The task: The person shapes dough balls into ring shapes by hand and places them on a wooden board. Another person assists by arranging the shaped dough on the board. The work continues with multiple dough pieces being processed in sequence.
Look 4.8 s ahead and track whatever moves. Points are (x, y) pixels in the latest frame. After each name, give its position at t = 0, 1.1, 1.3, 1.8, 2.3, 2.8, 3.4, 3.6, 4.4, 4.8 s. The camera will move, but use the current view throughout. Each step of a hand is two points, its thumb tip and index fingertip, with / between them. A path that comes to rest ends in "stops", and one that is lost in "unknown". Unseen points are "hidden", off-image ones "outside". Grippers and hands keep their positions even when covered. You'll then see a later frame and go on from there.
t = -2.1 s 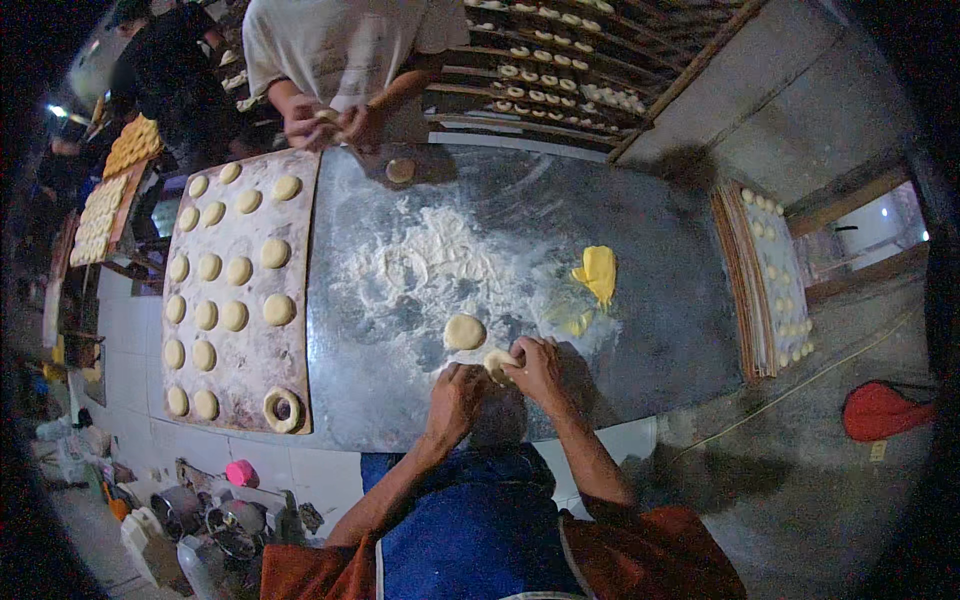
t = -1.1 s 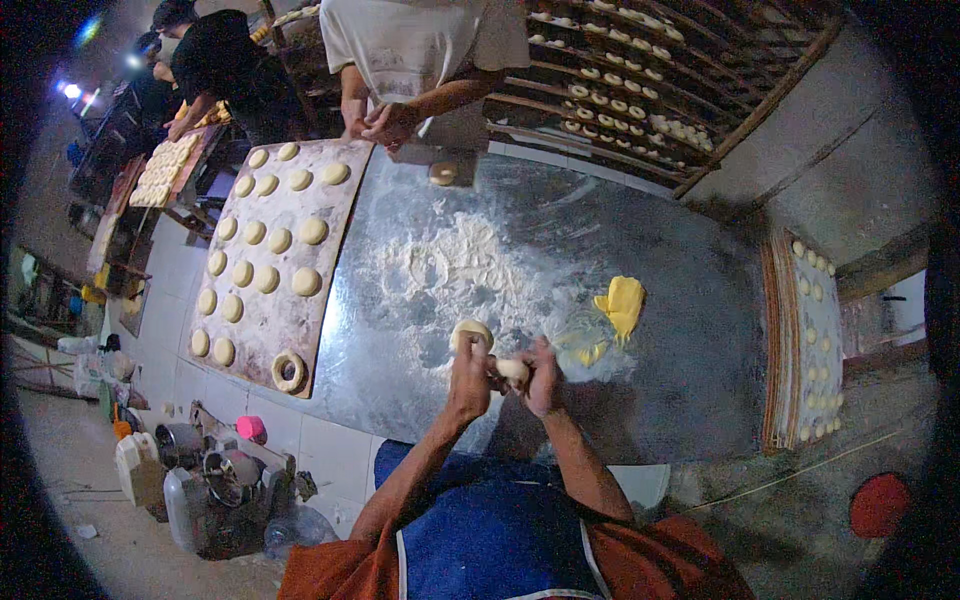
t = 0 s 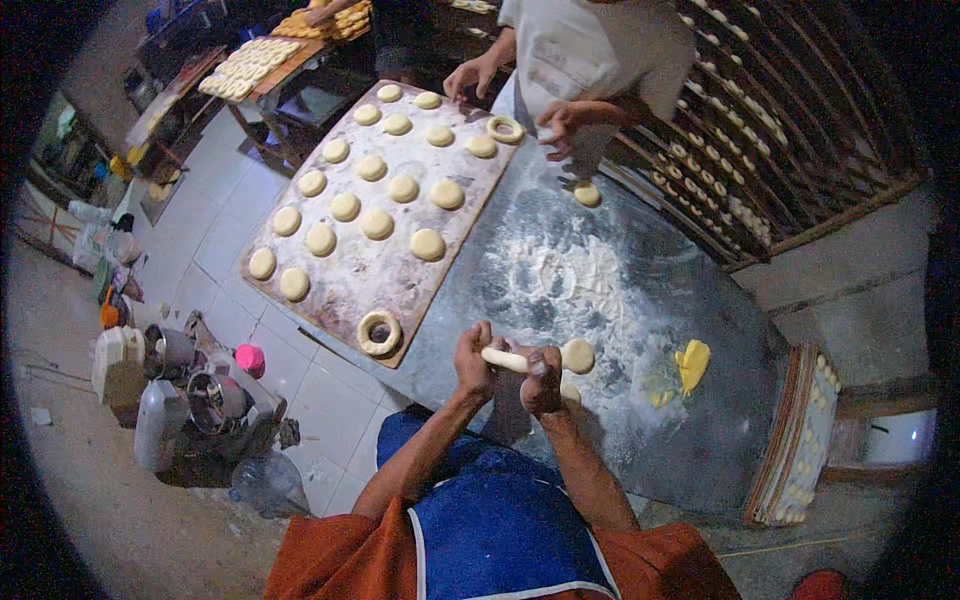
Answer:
pale dough piece: (506, 358) (404, 293) (401, 286) stops
pale dough piece: (578, 355) (578, 355) (572, 363) (595, 363) (603, 374) (574, 370) (487, 342) (452, 335) (337, 309) (336, 311)
left hand: (476, 327)/(482, 337) (397, 285)/(388, 280) (461, 298)/(455, 278) (593, 362)/(593, 357) (585, 362)/(588, 352) (568, 345)/(559, 354) (474, 317)/(476, 326) (438, 309)/(436, 321) (332, 304)/(323, 303) (306, 286)/(293, 278)
right hand: (523, 352)/(521, 367) (579, 369)/(598, 355) (581, 365)/(594, 354) (593, 374)/(622, 346) (627, 360)/(601, 366) (586, 352)/(563, 372) (497, 325)/(498, 348) (445, 318)/(457, 335) (343, 262)/(340, 236) (330, 265)/(329, 249)

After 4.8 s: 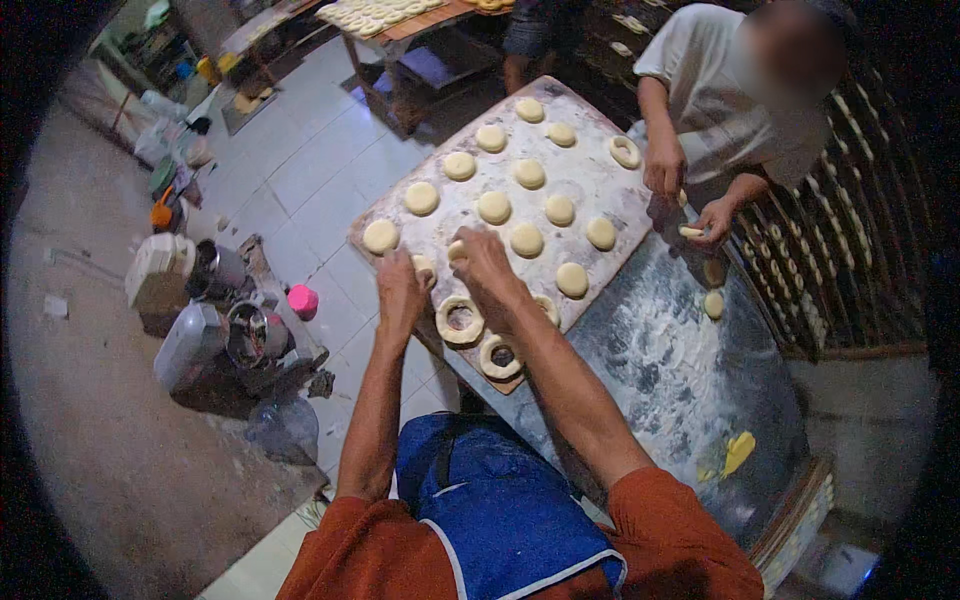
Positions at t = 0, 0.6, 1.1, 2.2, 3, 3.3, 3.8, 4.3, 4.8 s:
pale dough piece: (423, 268) (643, 423) hidden hidden (647, 429) stops
pale dough piece: (458, 250) (662, 415) (673, 429) (639, 421) (570, 373) (535, 351) (495, 271) stops
left hand: (423, 274)/(410, 261) (646, 424)/(648, 406) (674, 431)/(670, 424) (638, 392)/(632, 407) (562, 344)/(555, 354) (530, 327)/(528, 335) (473, 249)/(463, 255) (512, 268)/(499, 252) (654, 457)/(652, 449)
right hand: (461, 264)/(464, 246) (665, 419)/(677, 417) (669, 436)/(694, 420) (660, 412)/(639, 419) (567, 375)/(567, 378) (544, 350)/(544, 360) (513, 279)/(536, 257) (653, 446)/(664, 435) (649, 464)/(664, 458)

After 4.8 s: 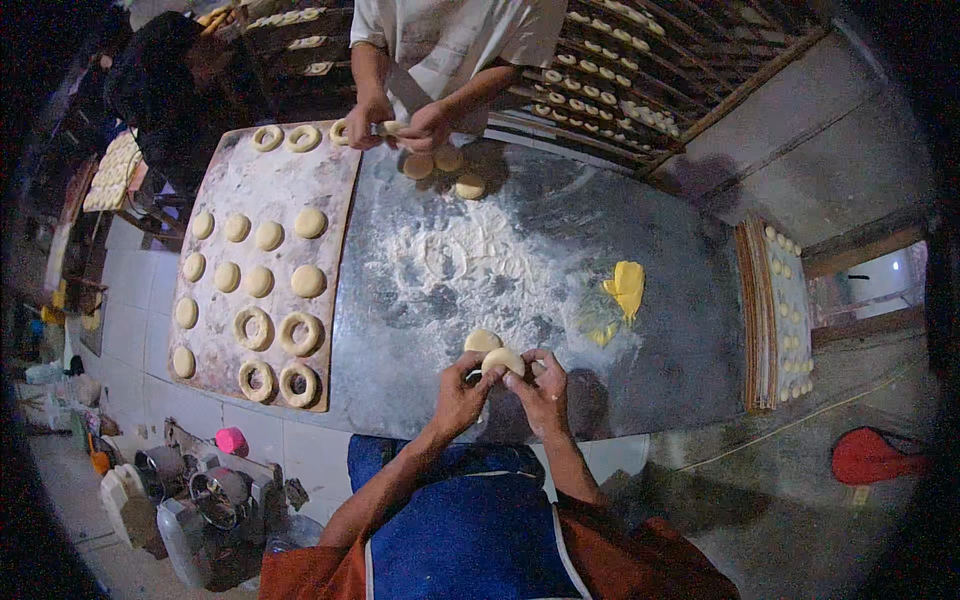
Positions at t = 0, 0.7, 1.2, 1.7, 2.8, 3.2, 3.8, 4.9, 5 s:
pale dough piece: (502, 361) (541, 364) (519, 347) (553, 345) (594, 284) (579, 290) (384, 349) (216, 372) (216, 373)
left hand: (498, 369)/(497, 362) (526, 370)/(515, 342) (497, 322)/(504, 335) (533, 321)/(532, 334) (588, 267)/(570, 277) (577, 271)/(568, 280) (354, 338)/(362, 344) (219, 378)/(216, 382) (221, 376)/(216, 380)
right hand: (508, 377)/(524, 359) (561, 346)/(546, 328) (528, 333)/(517, 332) (564, 326)/(558, 348) (598, 268)/(586, 294) (582, 285)/(578, 299) (377, 346)/(381, 344) (231, 368)/(219, 333) (231, 365)/(218, 331)

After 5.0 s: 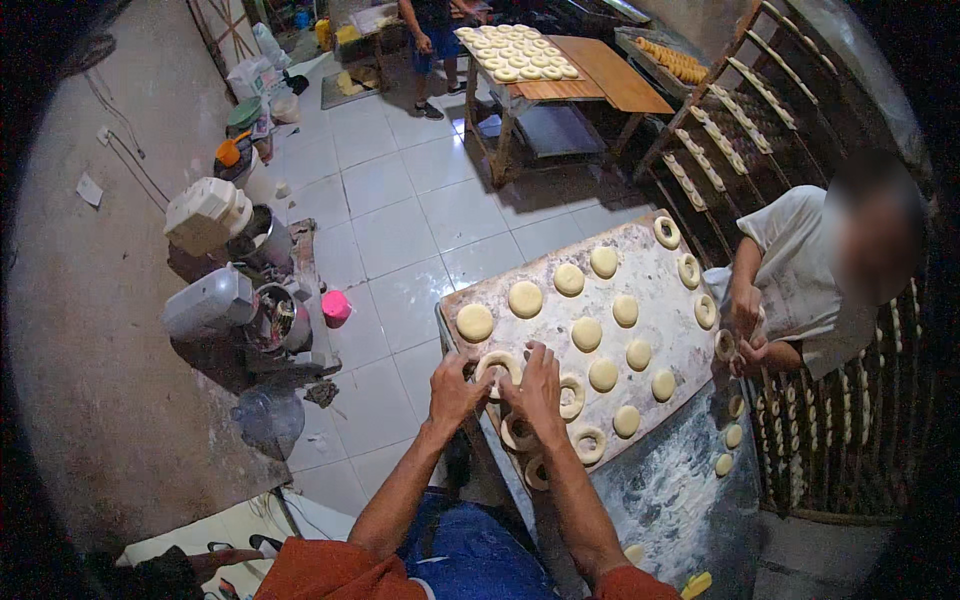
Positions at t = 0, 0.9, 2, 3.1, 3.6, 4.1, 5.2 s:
pale dough piece: (523, 297) (636, 472) (656, 570) (633, 544) (619, 510) (581, 448) (555, 348)
left hand: (488, 369)/(476, 360) (587, 452)/(586, 432) (655, 566)/(664, 549) (636, 519)/(632, 527) (612, 478)/(605, 491) (565, 410)/(565, 427) (578, 362)/(577, 342)
right hand: (508, 376)/(532, 345) (622, 473)/(633, 458) (666, 561)/(666, 543) (654, 539)/(630, 541) (640, 510)/(621, 504) (611, 443)/(586, 451) (634, 561)/(646, 556)

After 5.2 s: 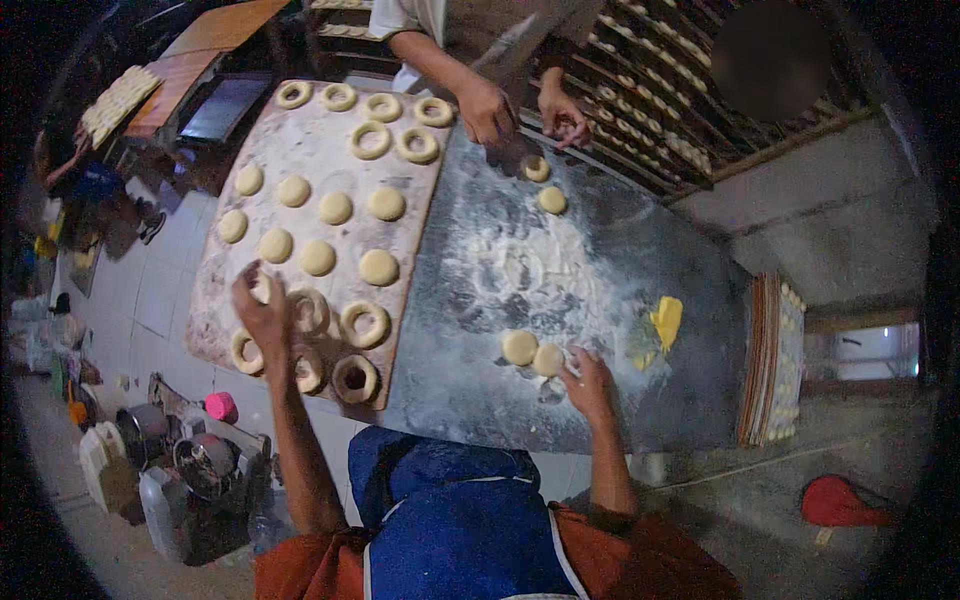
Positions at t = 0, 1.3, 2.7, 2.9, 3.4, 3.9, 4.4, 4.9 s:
pale dough piece: (547, 360) (578, 358) (425, 341) (346, 343) (216, 359) (214, 328) (203, 333) (203, 333)
pale dough piece: (519, 348) (519, 348) (519, 348) (519, 348) (519, 348) (519, 348) (525, 346) (542, 360)
left hand: (284, 280)/(267, 268) (570, 353)/(560, 343) (404, 323)/(410, 335) (309, 329)/(322, 342) (195, 352)/(208, 355) (202, 326)/(195, 326) (256, 327)/(242, 320) (536, 363)/(533, 355)
right hand: (564, 364)/(573, 348) (601, 335)/(577, 347) (445, 341)/(446, 338) (352, 341)/(373, 343) (208, 342)/(220, 341) (319, 347)/(312, 310) (533, 354)/(539, 333) (543, 369)/(552, 346)

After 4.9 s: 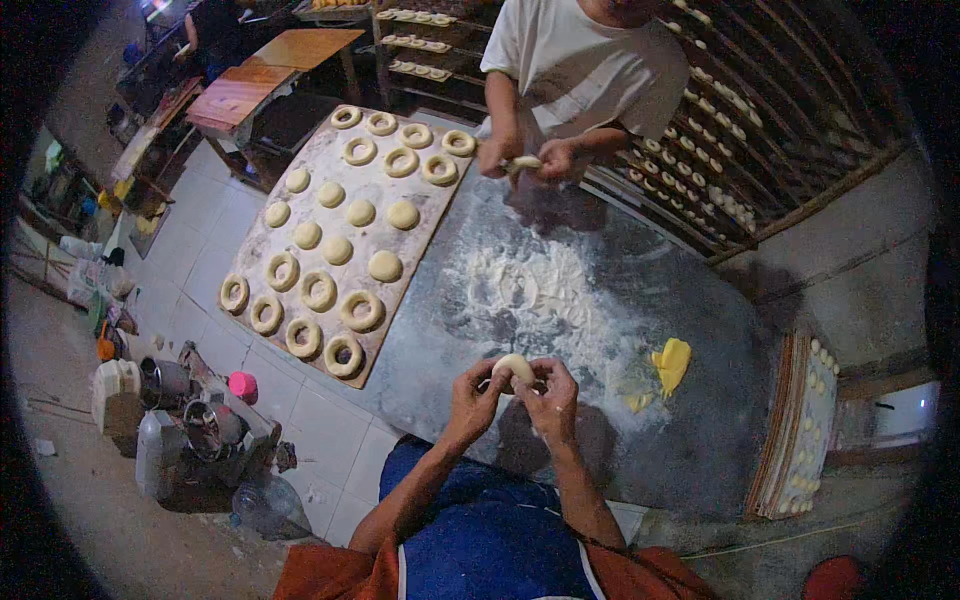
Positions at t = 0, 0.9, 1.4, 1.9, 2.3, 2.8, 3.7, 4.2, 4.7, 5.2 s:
pale dough piece: (513, 371) (482, 358) (464, 352) (375, 316) (304, 288) (255, 251) stops
pale dough piece: (384, 265) (384, 265) (384, 265) (384, 265) (384, 265) (384, 265) (555, 365) (571, 379) (575, 388) (565, 375)
left hand: (506, 371)/(509, 367) (533, 362)/(525, 360) (443, 332)/(455, 345) (354, 298)/(364, 313) (287, 281)/(296, 288) (239, 247)/(240, 250) (485, 346)/(485, 316) (573, 383)/(570, 377) (568, 390)/(565, 367) (545, 347)/(549, 363)
right hand: (516, 382)/(531, 363) (553, 350)/(534, 370) (470, 334)/(478, 355) (375, 302)/(390, 317) (286, 277)/(304, 286) (304, 248)/(309, 223) (551, 364)/(562, 352) (569, 392)/(584, 377) (596, 372)/(581, 369) (585, 355)/(562, 377)

